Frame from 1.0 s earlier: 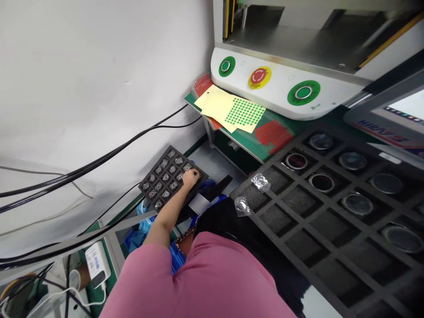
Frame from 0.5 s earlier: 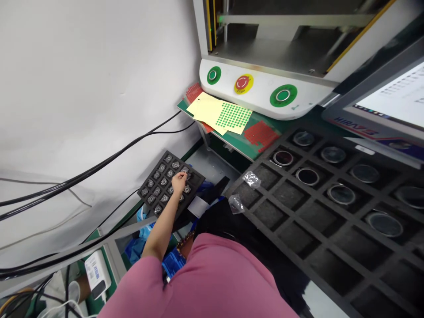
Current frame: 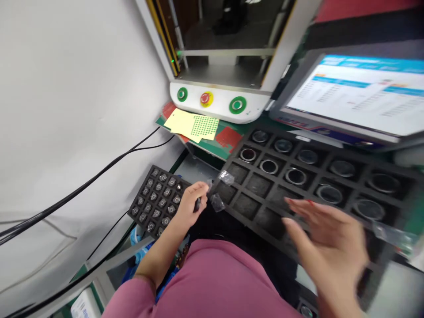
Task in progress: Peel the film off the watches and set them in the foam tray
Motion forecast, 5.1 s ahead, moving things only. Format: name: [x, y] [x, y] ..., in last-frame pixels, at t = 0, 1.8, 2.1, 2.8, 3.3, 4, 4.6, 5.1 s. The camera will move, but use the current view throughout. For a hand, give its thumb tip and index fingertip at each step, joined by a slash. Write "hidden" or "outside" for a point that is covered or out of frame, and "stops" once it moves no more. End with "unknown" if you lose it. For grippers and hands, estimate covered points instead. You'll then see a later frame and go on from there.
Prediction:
black round smartwatch: [179, 186] [180, 180] [238, 192] [344, 277] [344, 280] [340, 276] [343, 268] [387, 280]
left hand: [209, 184]/[205, 191] [182, 173]/[182, 175] [244, 192]/[246, 188] [344, 302]/[409, 266] [348, 308]/outside [353, 303]/outside outside/[418, 248] outside/[402, 301]

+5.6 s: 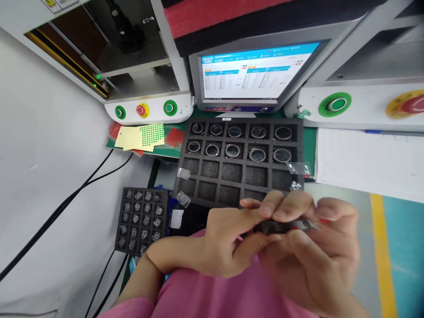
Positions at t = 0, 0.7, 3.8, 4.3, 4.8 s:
black round smartwatch: [280, 227] [271, 215] [224, 157] stops
black round smartwatch: [157, 197] [157, 197] [163, 198] [218, 202] [233, 213]
right hand: [283, 221]/[322, 221] [273, 219]/[303, 211] unknown

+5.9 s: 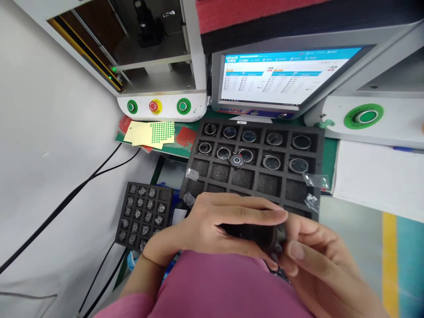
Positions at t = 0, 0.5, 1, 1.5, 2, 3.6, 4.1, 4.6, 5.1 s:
black round smartwatch: [272, 238] [272, 233] [252, 194] [287, 219] [311, 245] [291, 263] [280, 256] [284, 257] [349, 253]
left hand: [277, 264]/[293, 220] [274, 258]/[307, 216] [243, 196]/[263, 188] [285, 231]/[285, 229] [296, 255]/[298, 234] [269, 237]/[274, 246] [263, 229]/[299, 250] [261, 225]/[285, 238] [315, 218]/[313, 260]
right hand: [281, 242]/[289, 261] [279, 245]/[287, 249] [337, 210]/[309, 205] [284, 218]/[275, 210] [309, 241]/[307, 236] [267, 269]/[354, 251] [269, 267]/[286, 228] [265, 273]/[313, 251] [298, 250]/outside

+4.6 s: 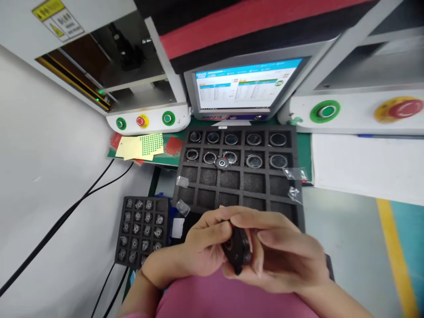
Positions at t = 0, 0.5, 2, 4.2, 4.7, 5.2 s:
black round smartwatch: [222, 163] [222, 163] [218, 135] [214, 129] stops
black round smartwatch: [237, 246] [267, 236] [251, 137] [238, 128] stops
black round smartwatch: hidden hidden hidden [149, 138] [218, 160] [215, 158]
black round smartwatch: hidden hidden outside outside [245, 161] [245, 161]
left hand: [226, 222]/[254, 233] [269, 211]/[281, 250] [225, 139]/[224, 129] [145, 142]/[150, 132] [217, 165]/[226, 155] [217, 131]/[213, 127]
right hand: [236, 267]/[256, 238] [269, 242]/[337, 235] [242, 134]/[250, 126] outside [242, 163]/[243, 151] [229, 128]/[230, 120]

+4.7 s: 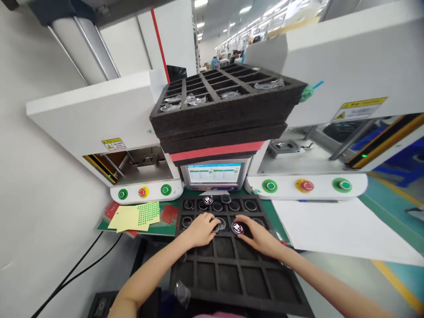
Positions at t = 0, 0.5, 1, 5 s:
black round smartwatch: [208, 200] [208, 199] [184, 190] [143, 166]
black round smartwatch: [226, 199] [226, 198] [229, 200] [286, 148]
left hand: [215, 233]/[221, 222] [211, 201]/[207, 197] [188, 191]/[185, 189] [204, 251]/[208, 246]
right hand: [236, 230]/[234, 218] [219, 198]/[219, 192] [222, 201]/[222, 194] [213, 195]/[216, 189]

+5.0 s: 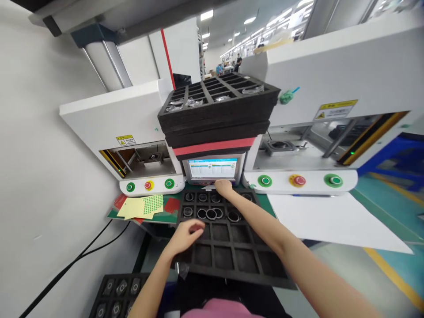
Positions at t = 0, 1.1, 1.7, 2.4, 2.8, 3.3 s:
black round smartwatch: [211, 214] [232, 218] [235, 230] [234, 226] [233, 224] [235, 219]
left hand: [202, 232]/[207, 229] [235, 221]/[236, 222] [231, 230]/[239, 225] [234, 229]/[239, 225] [230, 227]/[237, 219] [231, 221]/[236, 218]
right hand: [213, 188]/[216, 183] [243, 220]/[242, 216] [245, 226]/[248, 230] [247, 225]/[246, 226] [247, 224]/[247, 221] [248, 225]/[243, 225]

